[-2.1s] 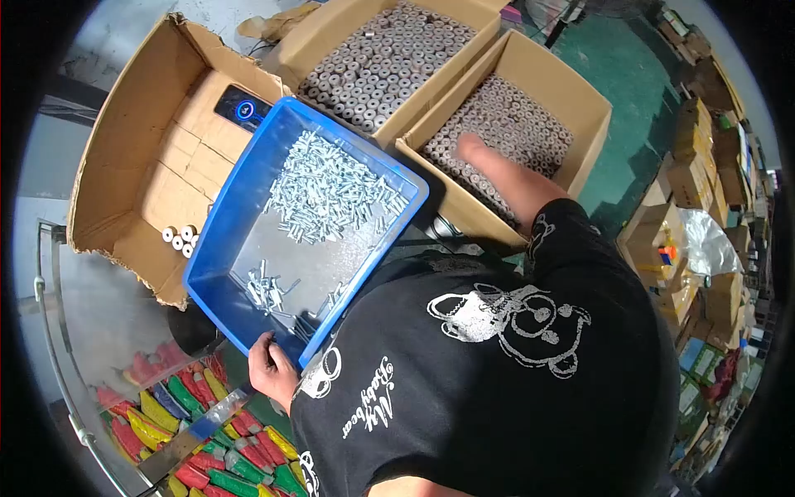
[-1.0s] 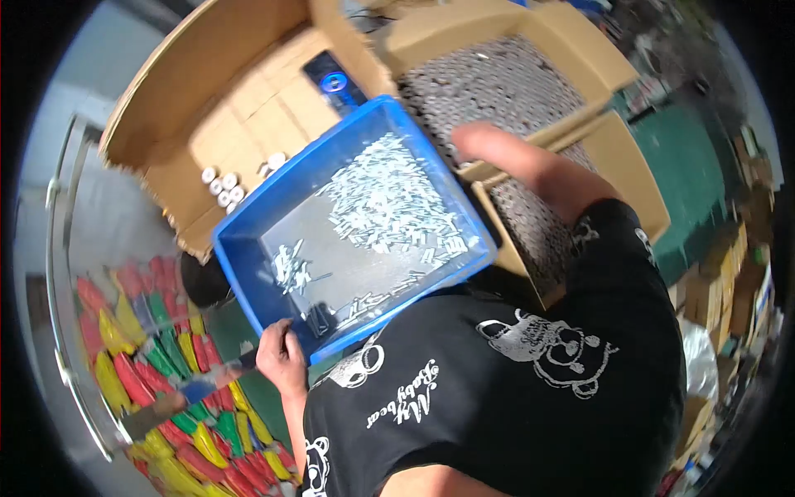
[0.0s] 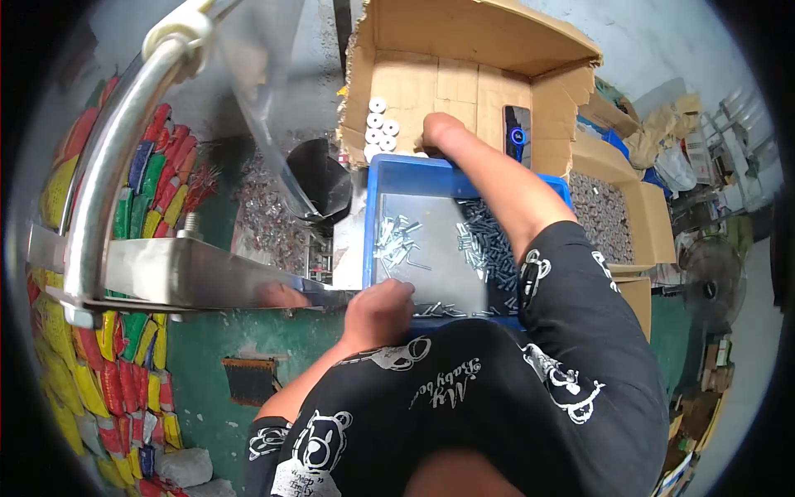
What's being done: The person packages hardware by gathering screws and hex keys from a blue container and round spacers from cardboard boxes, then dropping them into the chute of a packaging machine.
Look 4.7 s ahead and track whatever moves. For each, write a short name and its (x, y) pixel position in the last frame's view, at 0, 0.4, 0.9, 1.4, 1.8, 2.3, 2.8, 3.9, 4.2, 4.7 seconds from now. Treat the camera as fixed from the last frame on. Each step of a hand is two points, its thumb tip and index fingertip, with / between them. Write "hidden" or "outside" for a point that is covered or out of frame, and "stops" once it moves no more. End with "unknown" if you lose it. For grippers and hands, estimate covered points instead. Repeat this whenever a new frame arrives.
handful of round spacers: (429, 145) (367, 135) hidden hidden hidden hidden hidden hidden hidden hidden
left hand: (404, 298)/(409, 294) (404, 303)/(407, 298) (404, 298)/(409, 291) (403, 296)/(409, 287) (403, 295)/(409, 288) (405, 299)/(407, 292) (404, 309)/(400, 308) (404, 294)/(412, 287) stops
right hand: (417, 147)/(431, 144) (363, 136)/(382, 141) (448, 230)/(440, 215) (486, 253)/(476, 250) (489, 226)/(483, 220) (412, 229)/(411, 225) (366, 210)/(378, 220) (553, 300)/(556, 304) (558, 304)/(559, 305) (567, 198)/(564, 194)

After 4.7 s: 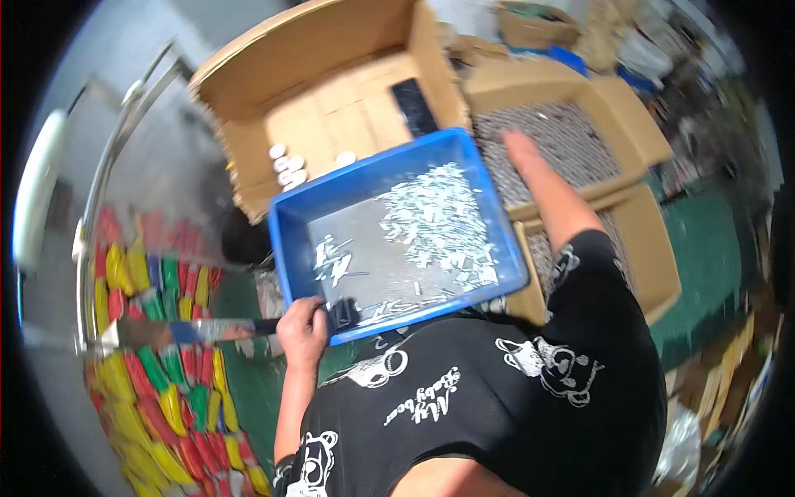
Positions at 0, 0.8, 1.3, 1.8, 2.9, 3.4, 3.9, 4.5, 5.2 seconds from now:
handful of round spacers: hidden hidden (372, 136) (385, 151) (238, 233) hidden hidden hidden hidden
right hand: (504, 138)/(502, 136) (510, 146)/(507, 139) (366, 129)/(373, 127) (376, 157)/(391, 153) (220, 226)/(229, 226) (424, 230)/(423, 225) (425, 215)/(419, 212) (345, 238)/(348, 235) (243, 233)/(242, 219)

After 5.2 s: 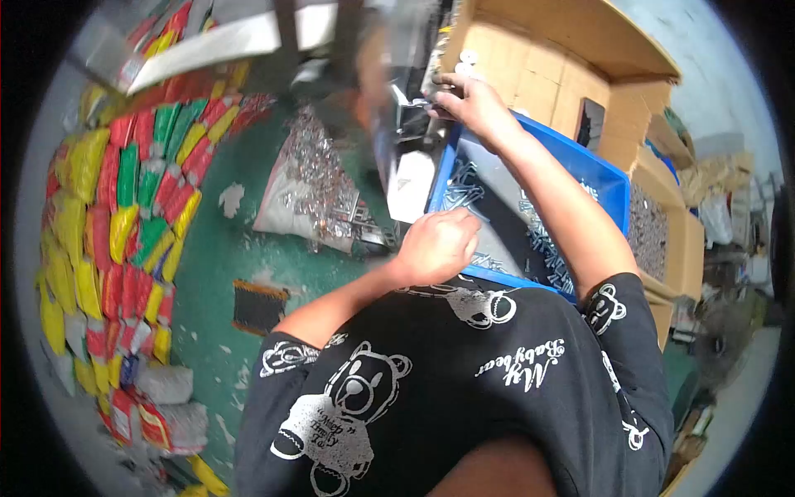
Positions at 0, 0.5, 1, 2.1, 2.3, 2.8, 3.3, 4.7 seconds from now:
handful of round spacers: hidden hidden hidden (616, 249) (628, 244) (554, 147) (565, 153) (433, 82)
left hand: (471, 236)/(474, 230) (471, 230)/(481, 225) (464, 228)/(472, 223) (473, 231)/(482, 225) (470, 230)/(479, 225) (464, 238)/(475, 225) (466, 240)/(478, 223) (471, 254)/(460, 257)
right hand: (438, 99)/(436, 85) (653, 279)/(649, 272) (578, 298)/(583, 301) (612, 247)/(619, 246) (630, 239)/(627, 244) (558, 154)/(563, 153) (556, 149)/(565, 155) (431, 76)/(438, 89)

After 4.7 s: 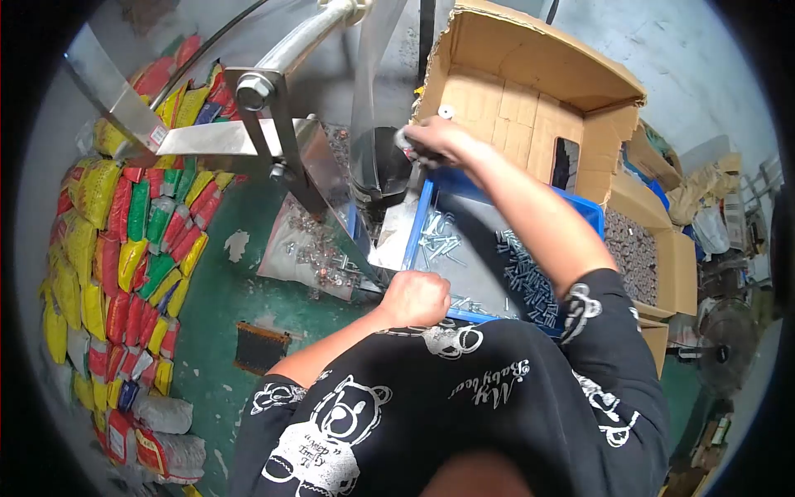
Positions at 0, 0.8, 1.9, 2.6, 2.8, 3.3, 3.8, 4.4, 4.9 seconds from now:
handful of silver screws: hidden (526, 232) (540, 232) (528, 222) (488, 227) hidden hidden hidden hidden
left hand: (443, 294)/(435, 296) (447, 296)/(440, 297) (445, 291)/(437, 293) (445, 303)/(441, 300) (447, 302)/(443, 298) (446, 305)/(442, 300) (448, 291)/(440, 295) (448, 284)/(446, 282) (446, 282)/(445, 282)
right hand: (404, 138)/(412, 149) (533, 249)/(523, 238) (535, 215)/(531, 220) (521, 218)/(527, 217) (480, 225)/(486, 219) (441, 237)/(447, 233) (415, 150)/(412, 145) (625, 329)/(618, 330) (563, 361)/(567, 355)

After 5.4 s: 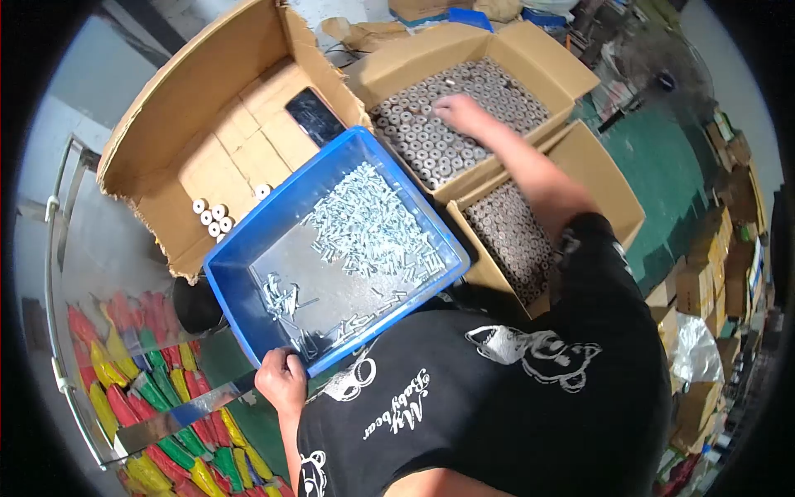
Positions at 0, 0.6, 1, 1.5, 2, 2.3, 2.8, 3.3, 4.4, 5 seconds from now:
right hand: (437, 111)/(438, 113) (356, 86)/(352, 90) (263, 197)/(276, 188) (170, 309)/(185, 305) (361, 245)/(351, 229) (352, 230)/(348, 233) (341, 216)/(336, 217) (287, 297)/(285, 289) (411, 157)/(405, 155) (478, 213)/(492, 210)

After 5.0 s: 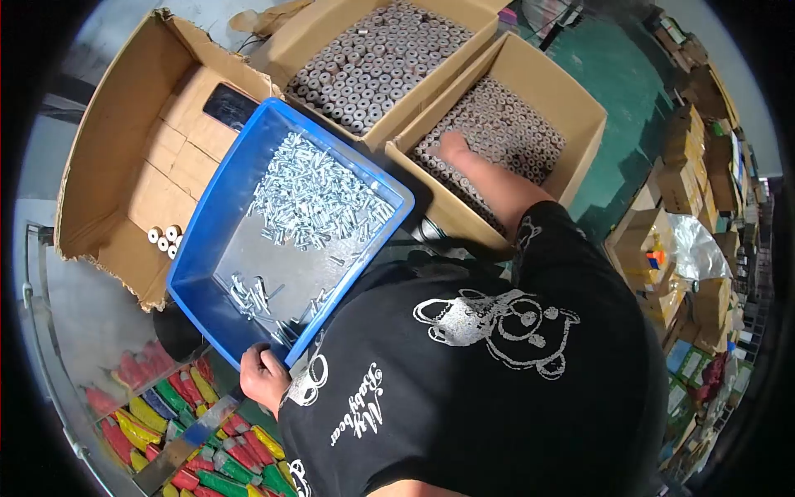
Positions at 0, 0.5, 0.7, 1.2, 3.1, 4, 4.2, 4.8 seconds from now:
handful of round spacers: (439, 152) (454, 94) (354, 55) (362, 35) hidden hidden hidden hidden
left hand: (259, 353)/(262, 347) (260, 354)/(262, 348) (260, 354)/(262, 350) (258, 355)/(260, 353) (265, 364)/(267, 361) (263, 358)/(262, 356) (271, 410)/(268, 404) (354, 460)/(354, 455)
right hand: (428, 152)/(442, 145) (439, 82)/(433, 90) (349, 45)/(353, 52) (351, 59)/(360, 53) (160, 298)/(159, 293) (297, 302)/(283, 296) (283, 330)/(276, 317) (274, 262)/(284, 244)

